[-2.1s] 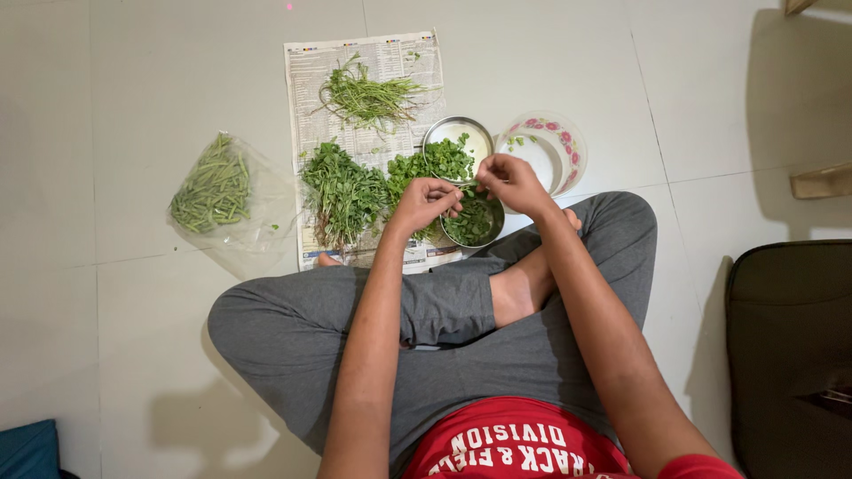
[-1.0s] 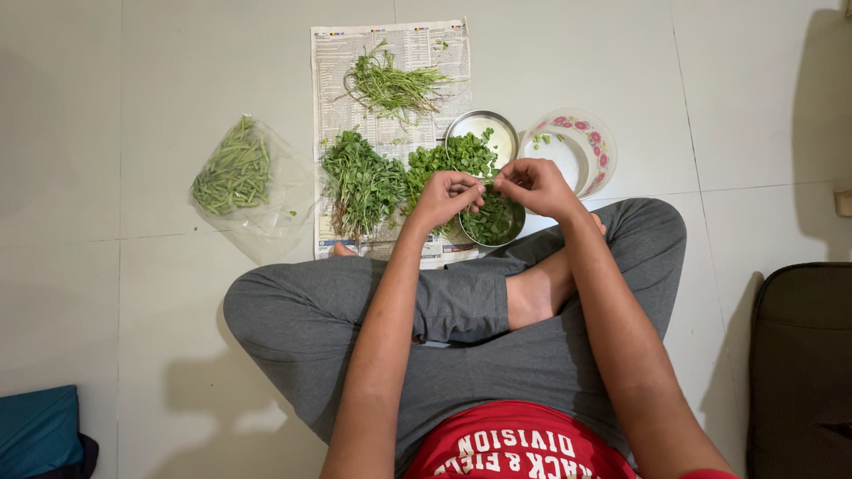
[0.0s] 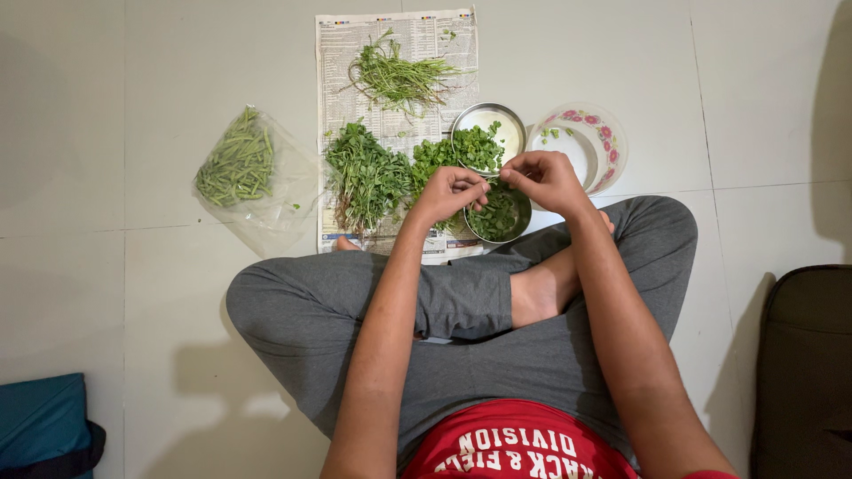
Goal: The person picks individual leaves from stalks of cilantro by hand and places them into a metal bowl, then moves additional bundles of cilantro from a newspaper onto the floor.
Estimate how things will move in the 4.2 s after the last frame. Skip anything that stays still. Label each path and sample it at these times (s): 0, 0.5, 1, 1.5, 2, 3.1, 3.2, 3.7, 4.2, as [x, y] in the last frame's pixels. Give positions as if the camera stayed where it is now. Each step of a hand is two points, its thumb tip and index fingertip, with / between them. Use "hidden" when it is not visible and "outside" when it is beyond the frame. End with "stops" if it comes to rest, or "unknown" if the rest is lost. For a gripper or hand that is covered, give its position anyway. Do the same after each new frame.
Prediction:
thin cilantro stalk: [490, 178] [484, 182] [488, 178] [490, 181] [487, 182] hidden hidden outside [393, 11]
left hand: [486, 187]/[488, 189] [478, 181]/[480, 181] [484, 186]/[486, 187] [485, 186]/[488, 188] [483, 188]/[486, 189] outside outside [401, 8]/outside [395, 20]/[388, 3]
right hand: [504, 175]/[504, 171] [505, 191]/[503, 186] [497, 185]/[499, 180] [498, 189]/[501, 175] [501, 181]/[504, 177] [498, 213]/[499, 210] [500, 215]/[502, 211] [498, 211]/[493, 209] [498, 208]/[491, 207]

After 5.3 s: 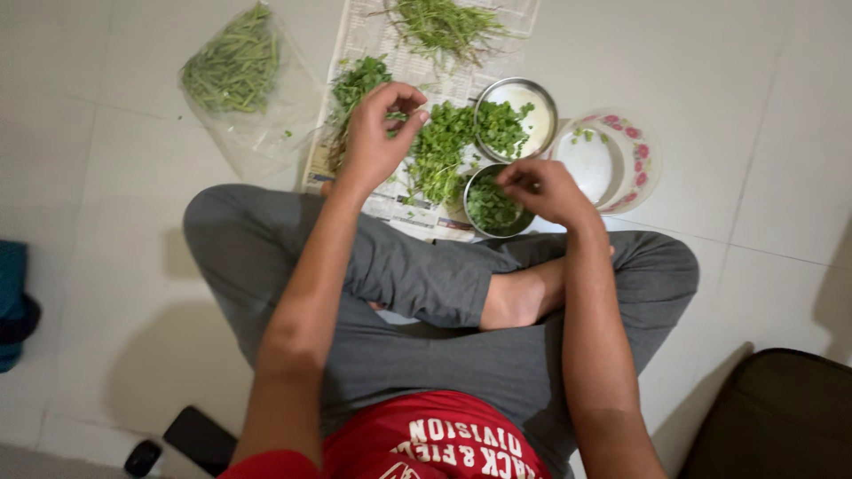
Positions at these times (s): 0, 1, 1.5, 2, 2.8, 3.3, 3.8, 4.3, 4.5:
leafy cilantro sprig: hidden hidden [438, 145] [469, 163] [503, 171] stops
left hand: [422, 119]/[418, 108] [438, 160]/[438, 150] [438, 152]/[438, 147] [463, 165]/[462, 159] [496, 186]/[498, 186] [497, 178]/[501, 165] [478, 152]/[488, 151] [472, 156]/[462, 137] [493, 183]/[482, 170]
right hand: [509, 188]/[503, 179] [494, 204]/[488, 189] [493, 201]/[491, 189] [491, 184]/[497, 162] [510, 167]/[515, 150] [508, 170]/[518, 149] [506, 173]/[512, 153] [509, 172]/[518, 154] [510, 169]/[520, 152]

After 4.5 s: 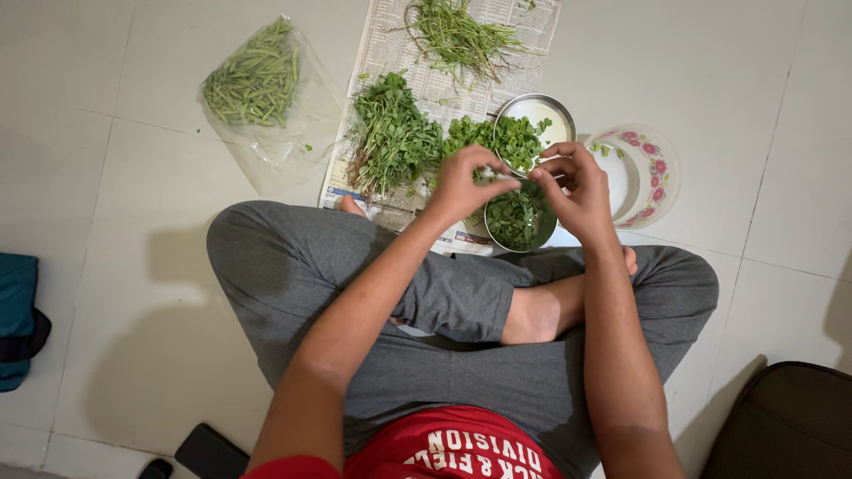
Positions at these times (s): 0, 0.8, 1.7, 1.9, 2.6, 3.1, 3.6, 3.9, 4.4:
left hand: [516, 186]/[504, 173] [521, 178]/[524, 175] [520, 179]/[517, 182] [518, 177]/[518, 174] [519, 180]/[519, 177] stops
right hand: [536, 172]/[546, 155] [535, 170]/[545, 150] [555, 147]/[557, 145] [560, 146]/[559, 126] [524, 176]/[524, 164] [532, 169]/[535, 164] [568, 142]/[566, 131] [560, 149]/[564, 121] [533, 173]/[532, 162]

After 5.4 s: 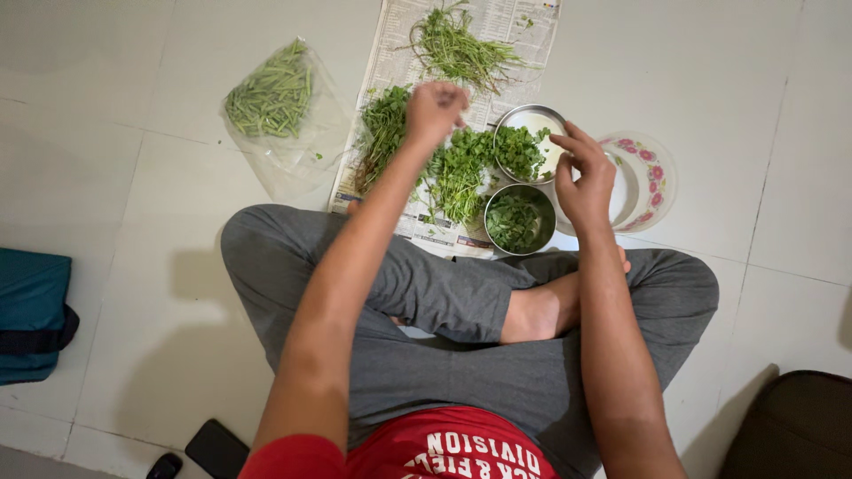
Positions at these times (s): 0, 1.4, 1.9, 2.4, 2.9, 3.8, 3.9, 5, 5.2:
green bean pod: hidden hidden hidden hidden hidden [464, 101] [460, 75] stops
left hand: [461, 96]/[464, 97] [286, 94]/[286, 91] [303, 125]/[304, 120] [335, 234]/[338, 219] [504, 271]/[524, 265] [461, 107]/[470, 97] [460, 95]/[468, 84] [461, 90]/[462, 83] [461, 92]/[459, 79]
right hand: [568, 155]/[555, 135] [579, 147]/[568, 127] [572, 159]/[563, 140] [677, 243]/[683, 226] [645, 337]/[652, 323] [789, 224]/[802, 197] [809, 212]/[822, 186] [488, 125]/[481, 98] [480, 84]/[484, 65]

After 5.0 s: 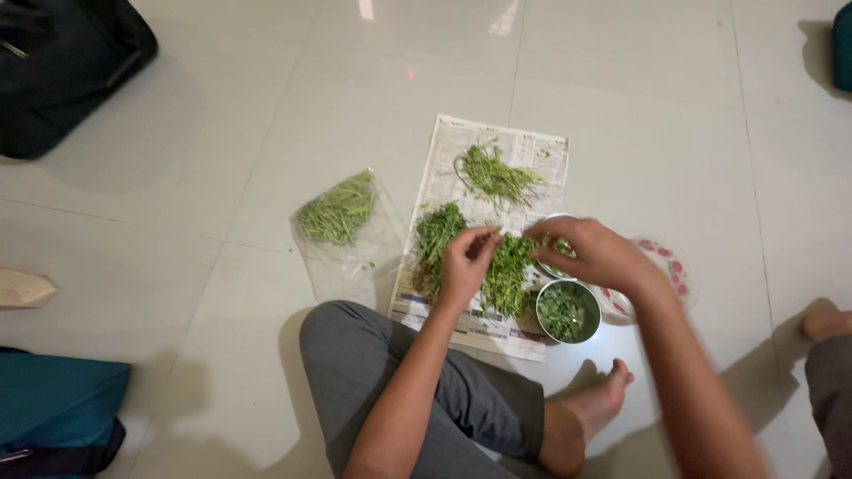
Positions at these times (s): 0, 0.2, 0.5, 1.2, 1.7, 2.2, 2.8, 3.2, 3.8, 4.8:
right hand: [535, 268]/[525, 247] [521, 236]/[521, 221] [513, 237]/[510, 221] [515, 237]/[513, 229] [518, 238]/[517, 231] [518, 239]/[518, 231] [517, 237]/[518, 233] [518, 231]/[518, 225] [517, 234]/[514, 224] [514, 239]/[514, 232]

